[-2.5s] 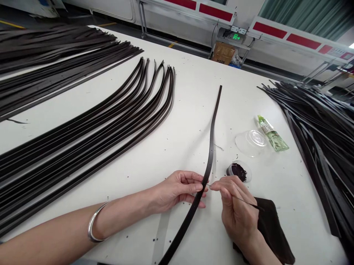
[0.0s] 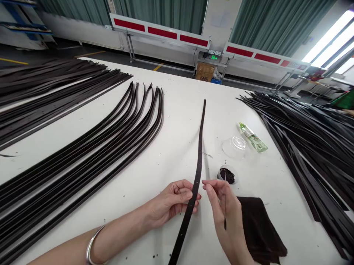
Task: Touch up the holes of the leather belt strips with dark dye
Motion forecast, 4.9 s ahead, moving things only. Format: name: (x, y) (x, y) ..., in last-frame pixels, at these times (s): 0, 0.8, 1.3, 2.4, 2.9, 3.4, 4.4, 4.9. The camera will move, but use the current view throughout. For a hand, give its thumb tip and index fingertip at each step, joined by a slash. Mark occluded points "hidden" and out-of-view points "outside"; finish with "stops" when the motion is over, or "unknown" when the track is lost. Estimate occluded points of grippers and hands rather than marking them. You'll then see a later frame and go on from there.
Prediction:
thin metal dye applicator: (225, 199) (255, 183) (242, 169) (252, 169) (241, 168) (241, 165) (236, 169) (227, 190)
right hand: (208, 190)/(206, 187) (247, 167)/(234, 170) (238, 170)/(232, 177) (245, 168)/(237, 174) (243, 164)/(232, 173) (237, 163)/(233, 170) (235, 165)/(226, 173) (220, 189)/(209, 192)

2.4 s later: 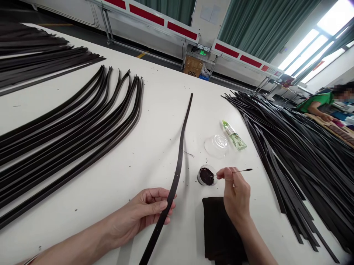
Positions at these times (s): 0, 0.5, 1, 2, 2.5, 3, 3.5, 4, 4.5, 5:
thin metal dye applicator: (232, 172) (221, 172) (222, 167) (215, 173) (203, 200) (200, 201) (197, 202) stops
right hand: (225, 171)/(217, 178) (222, 168)/(211, 177) (217, 166)/(214, 172) (215, 170)/(204, 178) (196, 198)/(183, 205) (192, 199)/(180, 206) (189, 200)/(177, 207) stops

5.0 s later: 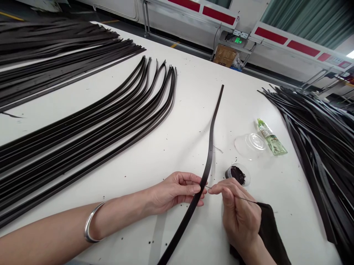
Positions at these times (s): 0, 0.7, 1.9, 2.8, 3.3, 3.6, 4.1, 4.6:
dark leather belt strip with holes: (210, 156) (208, 157) (210, 160) (210, 149) stops
thin metal dye applicator: (236, 196) (227, 220) (222, 233) (258, 170) (252, 168) (280, 174) (271, 172) (251, 170)
right hand: (226, 193)/(214, 195) (216, 210)/(204, 201) (201, 221)/(203, 219) (253, 171)/(244, 177) (248, 170)/(241, 177) (272, 171)/(256, 176) (263, 169)/(247, 176) (245, 171)/(240, 179)

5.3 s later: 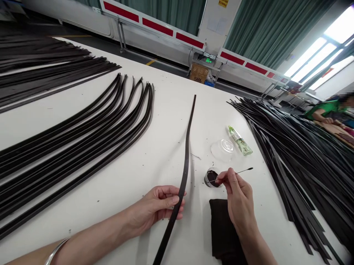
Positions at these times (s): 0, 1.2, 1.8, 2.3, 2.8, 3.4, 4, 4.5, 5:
thin metal dye applicator: (231, 174) (208, 201) (207, 202) (207, 202) (207, 203) (208, 203) (204, 219) (241, 236) (190, 251)
right hand: (230, 172)/(219, 180) (200, 199)/(190, 204) (198, 199)/(189, 206) (199, 199)/(188, 206) (199, 200)/(187, 205) (199, 200)/(187, 205) (195, 207)/(183, 199) (232, 229)/(232, 216) (171, 235)/(177, 230)

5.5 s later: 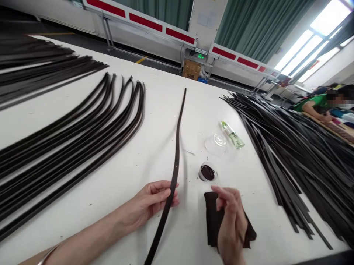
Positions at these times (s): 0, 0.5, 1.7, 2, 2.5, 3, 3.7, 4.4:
thin metal dye applicator: (232, 210) (224, 164) (218, 170) (209, 190) (204, 191) (203, 192) stops
right hand: (231, 201)/(216, 191) (219, 165)/(215, 173) (221, 166)/(210, 176) (204, 188)/(192, 196) (198, 190)/(189, 197) (196, 191)/(187, 197) stops

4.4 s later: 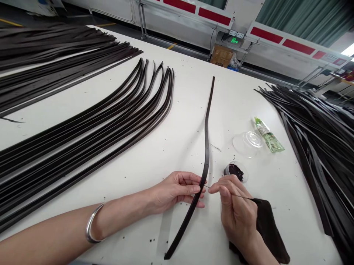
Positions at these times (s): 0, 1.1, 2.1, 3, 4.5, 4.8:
dark leather belt strip with holes: (207, 144) (210, 142) (211, 135) (209, 138) (207, 141) (208, 142)
thin metal dye applicator: (233, 195) (232, 179) (253, 168) (261, 172) (235, 197) (235, 197)
right hand: (223, 189)/(212, 193) (213, 171)/(222, 172) (246, 167)/(239, 175) (264, 168)/(246, 175) (224, 191)/(214, 197) (225, 192)/(215, 196)

